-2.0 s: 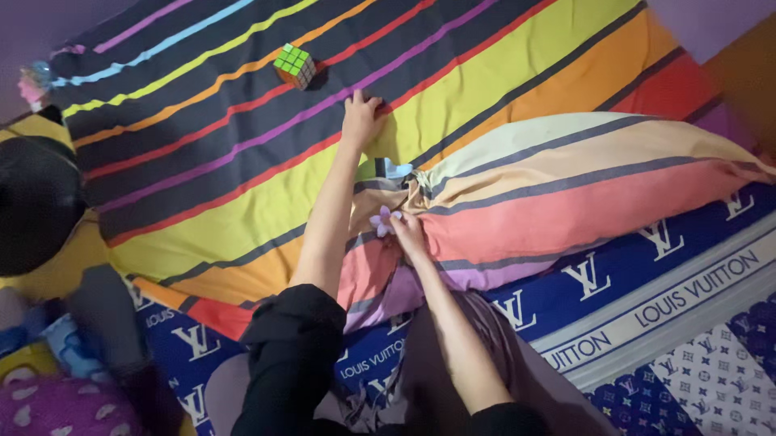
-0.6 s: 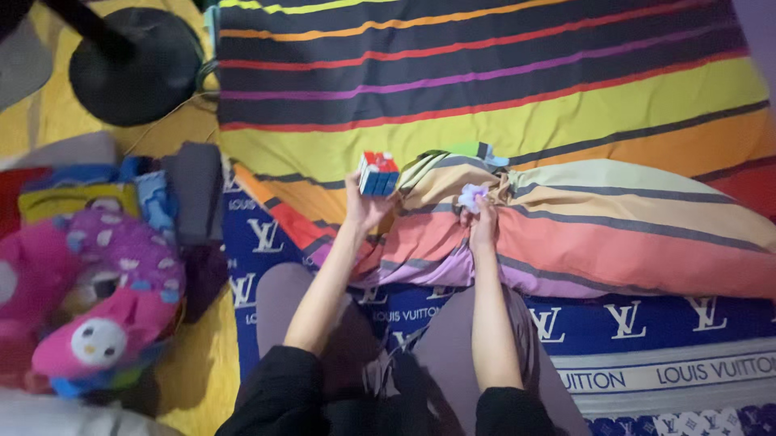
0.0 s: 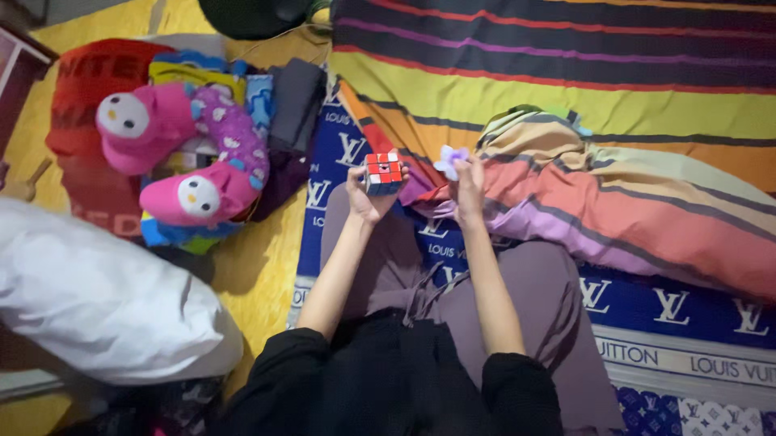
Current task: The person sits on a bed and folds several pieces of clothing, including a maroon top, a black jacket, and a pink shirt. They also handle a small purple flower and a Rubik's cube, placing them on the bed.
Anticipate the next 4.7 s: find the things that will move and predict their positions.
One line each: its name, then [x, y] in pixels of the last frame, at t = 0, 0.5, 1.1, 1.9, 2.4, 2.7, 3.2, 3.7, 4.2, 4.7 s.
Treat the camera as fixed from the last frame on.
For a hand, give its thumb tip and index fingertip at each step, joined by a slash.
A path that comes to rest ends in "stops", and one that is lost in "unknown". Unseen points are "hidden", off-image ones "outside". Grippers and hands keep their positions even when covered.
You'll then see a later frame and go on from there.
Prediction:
Rubik's cube: [384, 173] [369, 201] [357, 204] [375, 188] [333, 168] [361, 178] [425, 174] [360, 182] [278, 193] [218, 198]
purple flower hair clip: [451, 161] [363, 184] [352, 183] [372, 157] [304, 143] [345, 149] [406, 146] [342, 155] [282, 163] [218, 164]
left hand: [361, 166]/[394, 152] [342, 191]/[373, 173] [329, 194]/[369, 167] [349, 168]/[383, 149] [296, 141]/[327, 129] [320, 161]/[349, 146] [390, 153]/[416, 136] [321, 171]/[342, 155] [241, 199]/[266, 169] [186, 209]/[196, 175]
right hand: [460, 163]/[457, 159] [367, 178]/[366, 168] [393, 153]/[385, 155] [418, 133]/[421, 120] [313, 176]/[288, 153] unknown

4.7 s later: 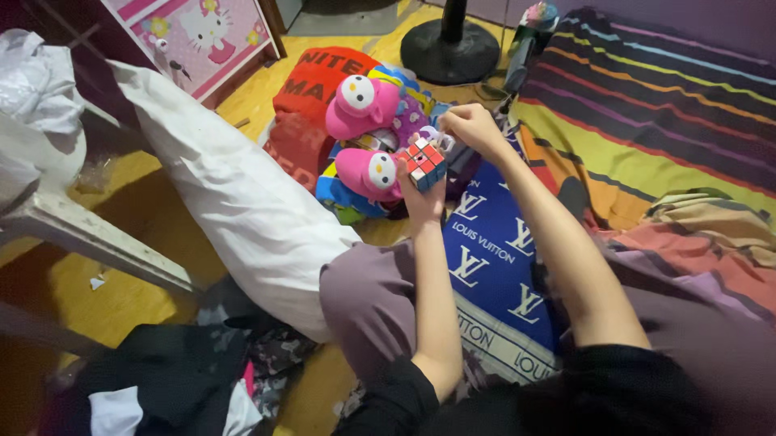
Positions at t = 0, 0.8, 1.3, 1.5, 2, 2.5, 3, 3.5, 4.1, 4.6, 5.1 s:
Rubik's cube: [424, 163] [424, 175] [498, 148] [513, 120] [505, 83] [511, 64] [518, 40] [520, 17] outside [546, 2] [543, 0]
purple flower hair clip: [438, 137] [435, 148] [518, 129] [529, 101] [522, 67] [528, 47] [532, 28] [532, 8] outside [553, 0] [551, 0]
left hand: [400, 162]/[415, 140] [398, 174]/[422, 157] [470, 146]/[500, 135] [485, 118]/[513, 107] [478, 84]/[506, 74] [488, 64]/[512, 55] [497, 39]/[514, 35] [501, 17]/[512, 15] outside outside outside/[536, 0]
right hand: [445, 121]/[446, 132] [433, 134]/[432, 140] [552, 120]/[541, 118] [574, 117]/[567, 113] [577, 133]/[580, 119] [576, 95]/[589, 76] [588, 73]/[613, 60] [594, 73]/[617, 64] [594, 78]/[616, 67] stops

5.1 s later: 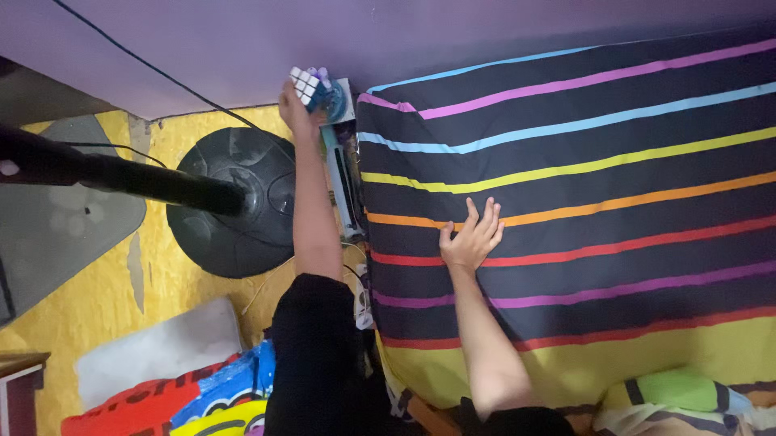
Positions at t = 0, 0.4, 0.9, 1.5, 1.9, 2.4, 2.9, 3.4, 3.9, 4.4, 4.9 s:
Rubik's cube: [308, 88] [302, 98] [314, 103] stops
multicolored striped bed sheet: [582, 309] [582, 309] [582, 309] [582, 309] [582, 309] [582, 309] [582, 309] [582, 309] [582, 309] [582, 309] [568, 301]
left hand: [286, 76]/[296, 77] [296, 90]/[279, 93] [334, 103]/[290, 96] [281, 104]/[287, 93] [268, 114]/[280, 101] [269, 98]/[287, 87] [280, 127]/[286, 120] [355, 129]/[369, 131] [353, 123]/[361, 135] [355, 117]/[350, 120] [419, 130]/[411, 128]

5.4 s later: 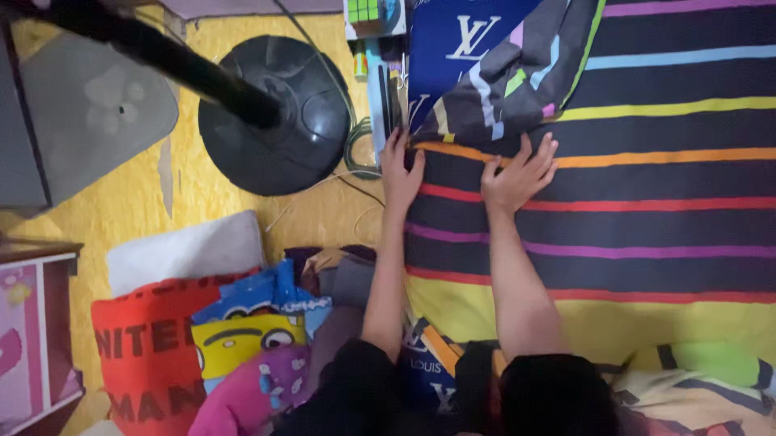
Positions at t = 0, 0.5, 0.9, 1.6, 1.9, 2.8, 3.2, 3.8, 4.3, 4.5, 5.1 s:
multicolored striped bed sheet: [612, 266] [612, 266] [612, 266] [612, 266] [650, 274] [625, 309] [611, 337] [688, 391] outside outside outside
left hand: [423, 150]/[411, 130] [416, 173]/[402, 161] [418, 228]/[401, 208] [432, 249]/[402, 218] [431, 204]/[412, 178] [401, 168]/[402, 165] [360, 172]/[360, 171] [377, 203]/[388, 199] [485, 268]/[492, 264] [506, 291]/[508, 287] [508, 311]/[512, 304]
right hand: [498, 159]/[528, 136] [490, 160]/[523, 135] [475, 229]/[497, 197] [430, 316]/[446, 288] [434, 315]/[448, 297] [443, 294]/[451, 293] [444, 293]/[452, 293] [558, 282]/[554, 281] [775, 400]/outside [715, 401]/[719, 397] [640, 377]/[631, 356]

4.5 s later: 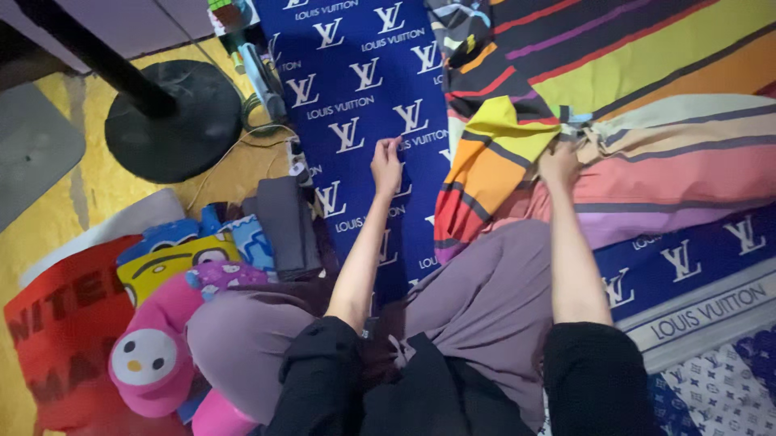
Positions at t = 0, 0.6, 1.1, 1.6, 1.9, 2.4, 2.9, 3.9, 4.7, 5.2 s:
multicolored striped bed sheet: [612, 97] [596, 105] [588, 116] [496, 128] [496, 128] [496, 128] [496, 128] [632, 103] [727, 107] [749, 89]
left hand: [391, 144]/[394, 145] [395, 150]/[398, 148] [395, 163]/[397, 160] [293, 180]/[296, 180] [268, 192]/[266, 193] [274, 205]/[274, 205] [282, 207]/[280, 208] [281, 184]/[276, 182] [406, 147]/[410, 143] [515, 124]/[515, 135]
right hand: [554, 143]/[557, 143] [508, 159]/[496, 150] [568, 161]/[575, 153] [457, 152]/[454, 137] [335, 207]/[323, 192] [315, 257]/[299, 237] [315, 257]/[299, 236] [507, 174]/[523, 133] [595, 163]/[591, 160] [606, 200]/[603, 193]

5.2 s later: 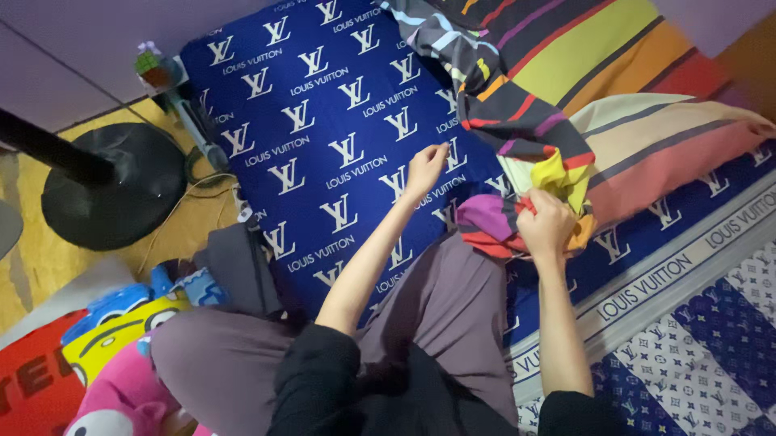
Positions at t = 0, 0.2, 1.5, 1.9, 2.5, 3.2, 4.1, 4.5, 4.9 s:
multicolored striped bed sheet: [588, 109] [589, 101] [551, 30] outside outside outside outside outside outside
left hand: [444, 145]/[447, 154] [485, 124]/[491, 129] [423, 79]/[420, 43] [427, 56]/[433, 42] outside [535, 50]/[545, 8] [543, 36]/outside [535, 44]/[543, 10] [537, 45]/[543, 23]
right hand: [529, 205]/[526, 199] [514, 218]/[509, 209] [578, 187]/[583, 190] [566, 171]/[570, 177] [631, 78]/[606, 87] [657, 62]/[624, 85] [665, 66]/[632, 88] [637, 101]/[631, 127] [595, 129]/[602, 153]

